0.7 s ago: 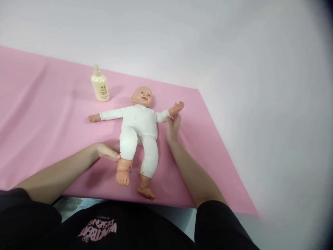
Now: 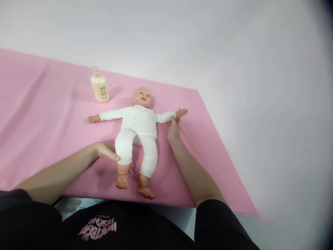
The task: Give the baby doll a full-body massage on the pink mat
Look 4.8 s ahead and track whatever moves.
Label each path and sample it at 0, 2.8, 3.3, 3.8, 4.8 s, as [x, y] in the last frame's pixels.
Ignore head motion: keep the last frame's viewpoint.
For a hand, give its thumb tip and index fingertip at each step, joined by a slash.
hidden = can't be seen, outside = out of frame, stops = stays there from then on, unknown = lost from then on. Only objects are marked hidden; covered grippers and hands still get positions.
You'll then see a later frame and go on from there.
left hand: [118, 161]/[131, 168] [176, 110]/[173, 118] [179, 118]/[170, 120] [179, 120]/[169, 123] [175, 124]/[171, 122]

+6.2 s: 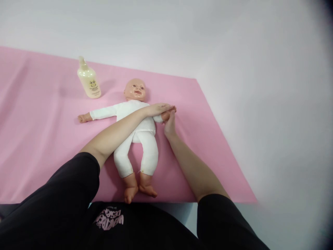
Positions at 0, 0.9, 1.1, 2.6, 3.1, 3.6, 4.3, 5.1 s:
left hand: [177, 106]/[173, 115] [174, 107]/[175, 111] [175, 104]/[175, 109] [174, 102]/[168, 118] [174, 100]/[170, 115] [177, 111]/[167, 118] [176, 104]/[171, 116] [178, 106]/[172, 115]
right hand: [173, 108]/[162, 105] [173, 107]/[162, 108] [164, 109]/[162, 109] [169, 109]/[167, 102] unknown

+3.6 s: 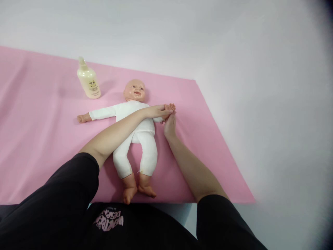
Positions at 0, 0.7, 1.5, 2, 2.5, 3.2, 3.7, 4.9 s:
left hand: [176, 112]/[166, 119] [175, 105]/[170, 117] [177, 107]/[171, 116] [170, 123]/[169, 115] [174, 106]/[168, 115] [175, 117]/[169, 116] [177, 109]/[168, 116] [172, 108]/[177, 113]

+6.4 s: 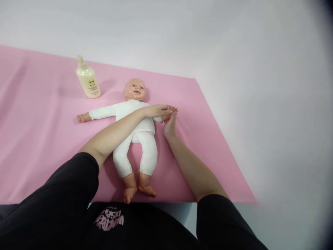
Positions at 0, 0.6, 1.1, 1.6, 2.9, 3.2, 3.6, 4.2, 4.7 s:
left hand: [174, 114]/[169, 115] [177, 108]/[168, 115] [177, 107]/[173, 115] [178, 110]/[171, 116] [176, 108]/[175, 116] [175, 115]/[170, 117] [170, 123]/[172, 117] [169, 125]/[171, 117] [173, 112]/[172, 118]
right hand: [176, 109]/[162, 107] [160, 111]/[160, 109] [173, 109]/[163, 107] [169, 108]/[162, 109] [170, 108]/[163, 110] [167, 108]/[162, 110] [171, 107]/[164, 110] unknown

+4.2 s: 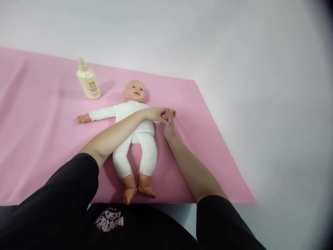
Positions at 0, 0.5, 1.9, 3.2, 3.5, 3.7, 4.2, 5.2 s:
left hand: [169, 126]/[170, 118] [172, 113]/[172, 119] [169, 122]/[175, 117] [172, 112]/[174, 117] [172, 111]/[174, 116] [172, 110]/[172, 117] [175, 106]/[169, 114] [175, 107]/[170, 115]

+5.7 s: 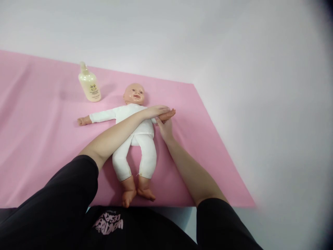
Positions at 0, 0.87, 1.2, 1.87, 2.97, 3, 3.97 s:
right hand: [155, 115]/[158, 112] [160, 115]/[158, 113] [172, 114]/[162, 107] [168, 114]/[162, 107] [166, 113]/[160, 115] stops

